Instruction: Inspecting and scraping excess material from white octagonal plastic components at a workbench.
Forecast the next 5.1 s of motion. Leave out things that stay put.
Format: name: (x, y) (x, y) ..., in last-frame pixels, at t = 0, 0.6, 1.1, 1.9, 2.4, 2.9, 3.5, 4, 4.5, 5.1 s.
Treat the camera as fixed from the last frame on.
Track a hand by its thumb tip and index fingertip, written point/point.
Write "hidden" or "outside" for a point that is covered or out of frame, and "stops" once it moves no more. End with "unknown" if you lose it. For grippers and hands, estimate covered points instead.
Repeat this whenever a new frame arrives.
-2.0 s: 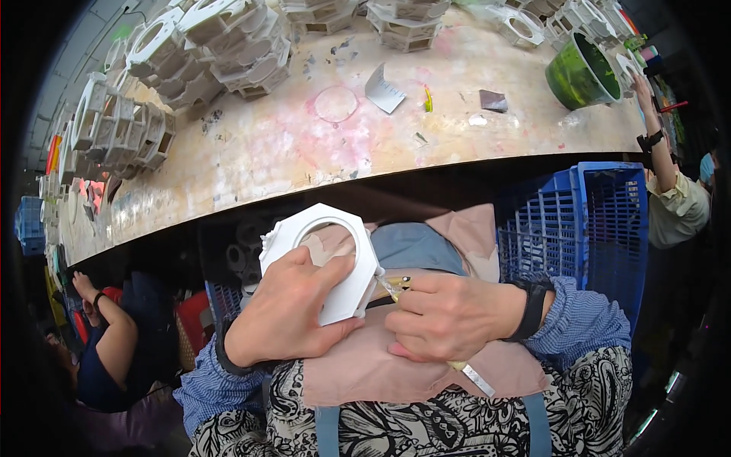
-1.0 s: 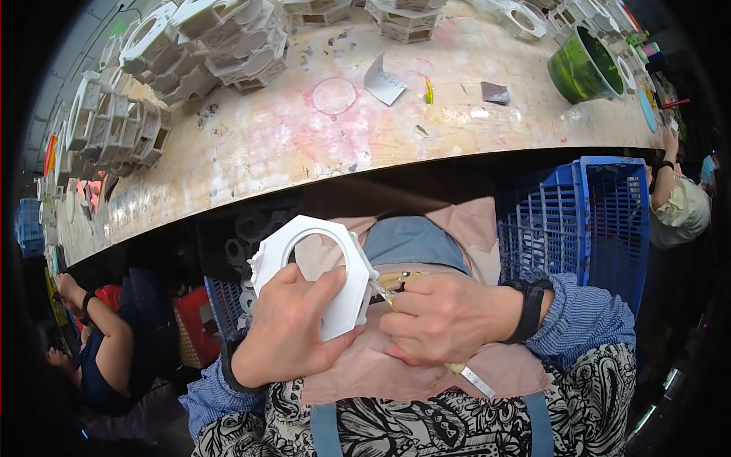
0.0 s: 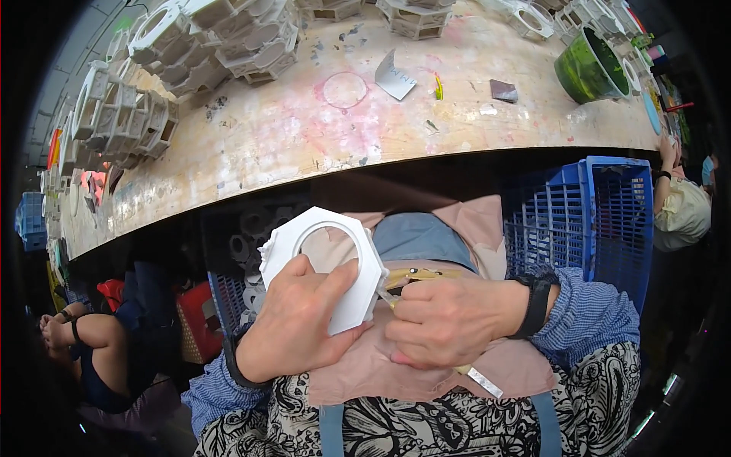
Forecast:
white octagonal plastic frame: (324, 263) (325, 265) (323, 267) (300, 242) (301, 244) (310, 249) (305, 245) (312, 252) (303, 246) (302, 237)
yellow tape-wrapped scraping knife: (439, 344) (442, 347) (443, 338) (427, 326) (442, 268) (450, 260) (457, 279) (450, 276) (448, 272) (447, 282)
left hand: (360, 323)/(362, 268) (359, 324)/(360, 270) (361, 323)/(357, 269) (345, 292)/(340, 237) (349, 284)/(330, 224) (357, 295)/(346, 237) (354, 287)/(336, 227) (357, 295)/(344, 233) (356, 286)/(338, 224) (358, 276)/(335, 219)
right hand: (400, 356)/(414, 334) (401, 353)/(422, 336) (406, 346)/(421, 327) (392, 339)/(399, 319) (421, 272)/(428, 287) (431, 257)/(437, 281) (426, 288)/(432, 293) (418, 282)/(435, 291) (428, 270)/(437, 285) (430, 285)/(440, 301)

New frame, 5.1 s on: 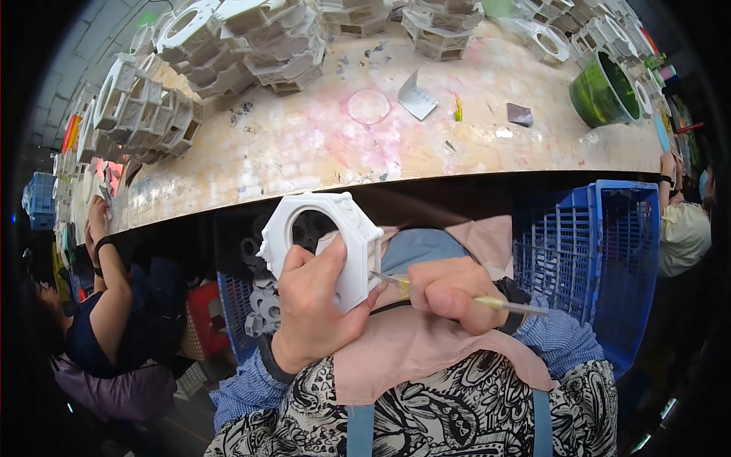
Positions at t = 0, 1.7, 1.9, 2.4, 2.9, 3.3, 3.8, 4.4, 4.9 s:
white octagonal plastic frame: (322, 246) (328, 255) (323, 265) (321, 262) (338, 216) (340, 200) (335, 201) (335, 200) (353, 193)
yellow tape-wrapped scraping knife: (459, 295) (433, 338) (433, 345) (438, 335) (515, 124) (505, 99) (505, 99) (505, 99) (501, 106)
left hand: (372, 286)/(356, 231) (357, 313)/(359, 265) (352, 321)/(353, 271) (352, 318)/(352, 269) (376, 271)/(363, 201) (383, 248)/(376, 183) (381, 248)/(374, 183) (381, 243)/(365, 179) (392, 238)/(377, 179)
right hand: (442, 298)/(450, 314) (401, 346)/(417, 332) (396, 349)/(413, 336) (405, 342)/(413, 329) (520, 123)/(520, 110) (428, 223)/(396, 201) (422, 238)/(388, 223) (423, 223)/(418, 208) (497, 121)/(494, 111)

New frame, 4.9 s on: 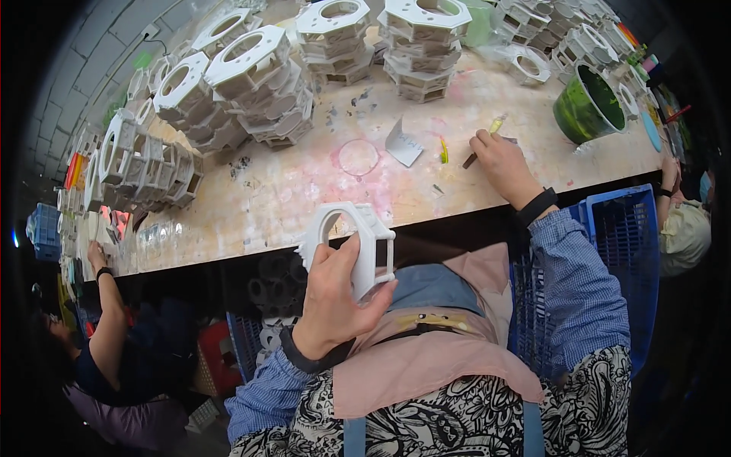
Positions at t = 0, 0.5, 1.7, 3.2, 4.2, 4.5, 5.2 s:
white octagonal plastic frame: (348, 247) (348, 230) (345, 234) (347, 285) (342, 290) (332, 303) (341, 298)
yellow tape-wrapped scraping knife: (484, 142) (465, 180) (430, 276) (439, 354) (440, 349) (438, 360) (435, 351)
left hand: (387, 284)/(368, 233) (388, 260)/(371, 214) (384, 270)/(368, 224) (384, 332)/(375, 285) (386, 335)/(376, 287) (376, 346)/(369, 301) (386, 341)/(375, 292)
right hand: (482, 155)/(478, 146) (450, 181)/(455, 176) (413, 328)/(433, 295) (409, 376)/(422, 355) stops

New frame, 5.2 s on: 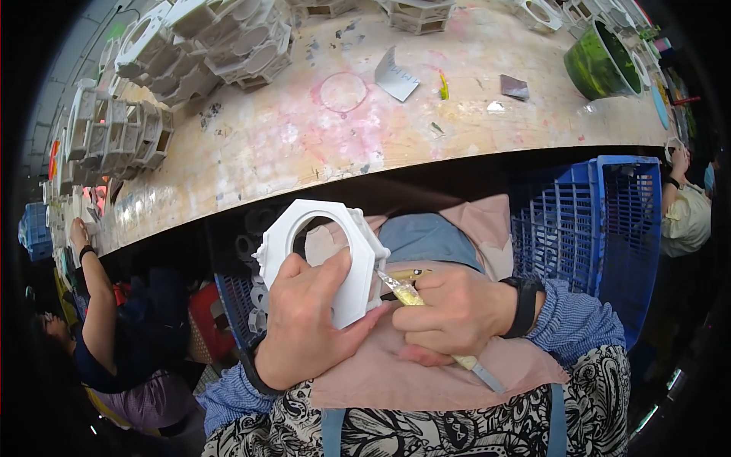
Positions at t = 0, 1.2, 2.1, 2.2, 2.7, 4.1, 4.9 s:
white octagonal plastic frame: (323, 257) (321, 269) (322, 271) (327, 270) (321, 266) (315, 274) (307, 274)
left hand: (378, 307)/(364, 250) (378, 312)/(352, 282) (375, 314)/(353, 289) (382, 314)/(358, 287) (378, 307)/(355, 283) (369, 316)/(347, 286) (359, 311)/(337, 290)
right hand: (402, 352)/(424, 330) (405, 344)/(438, 334) (399, 341)/(428, 330) (403, 344)/(433, 331) (403, 346)/(431, 333) (393, 356)/(416, 335) (401, 339)/(403, 315)

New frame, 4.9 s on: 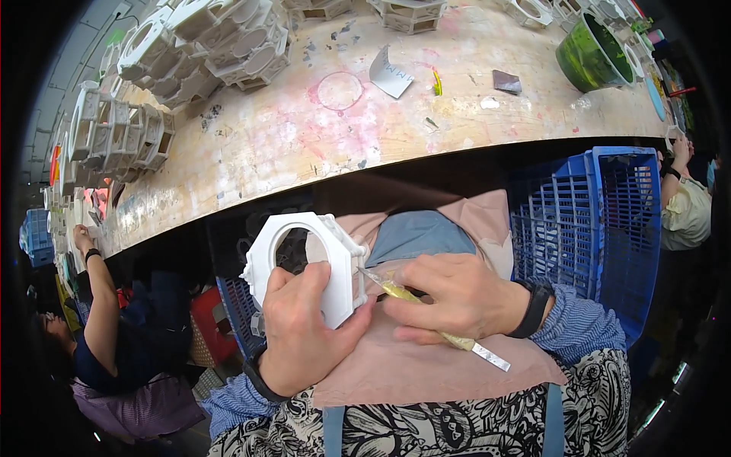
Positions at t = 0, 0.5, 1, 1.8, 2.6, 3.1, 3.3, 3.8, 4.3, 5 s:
white octagonal plastic frame: (306, 266) (305, 275) (312, 280) (312, 272) (321, 273) (317, 270) (316, 272) (309, 268) (312, 267) (318, 269)
yellow tape-wrapped scraping knife: (433, 321) (427, 334) (421, 339) (432, 331) (433, 334) (431, 329) (429, 331) (448, 308) (455, 298) (454, 275)
left hand: (359, 304)/(336, 282) (361, 312)/(337, 286) (362, 322)/(341, 289) (366, 313)/(341, 287) (369, 317)/(349, 285) (369, 313)/(349, 280) (369, 313)/(346, 281) (363, 307)/(338, 278) (364, 313)/(342, 288) (373, 314)/(354, 286)
right hand: (401, 330)/(402, 305) (391, 335)/(414, 318) (387, 331)/(404, 318) (397, 336)/(419, 316) (406, 330)/(412, 318) (398, 327)/(417, 312) (401, 324)/(421, 312) (403, 311)/(408, 302) (406, 300)/(406, 296) (397, 274)/(424, 308)

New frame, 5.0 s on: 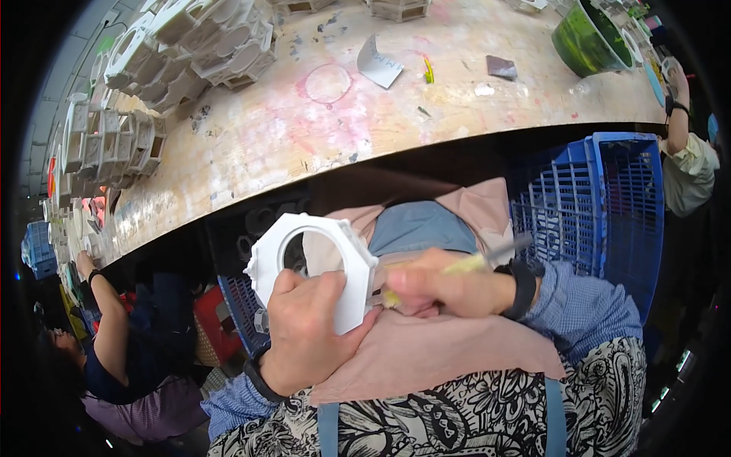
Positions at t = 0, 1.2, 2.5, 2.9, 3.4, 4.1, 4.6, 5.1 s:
white octagonal plastic frame: (312, 268) (307, 279) (308, 273) (301, 273) (307, 280) (304, 273) (295, 260) (283, 245)
yellow tape-wrapped scraping knife: (451, 271) (451, 273) (455, 295) (456, 293) (454, 303) (458, 300) (462, 298) (424, 272)
left hand: (370, 311)/(349, 285) (367, 315)/(340, 291) (369, 314)/(347, 291) (364, 311)/(336, 284) (368, 316)/(345, 291) (363, 311)/(344, 291) (359, 296)/(331, 274) (345, 276)/(318, 248)
right hand: (391, 272)/(421, 305) (397, 264)/(389, 300) (397, 290)/(422, 316) (411, 287)/(418, 299) (402, 298)/(421, 317) (405, 290)/(407, 304) (408, 294)/(399, 306) (400, 254)/(338, 232)

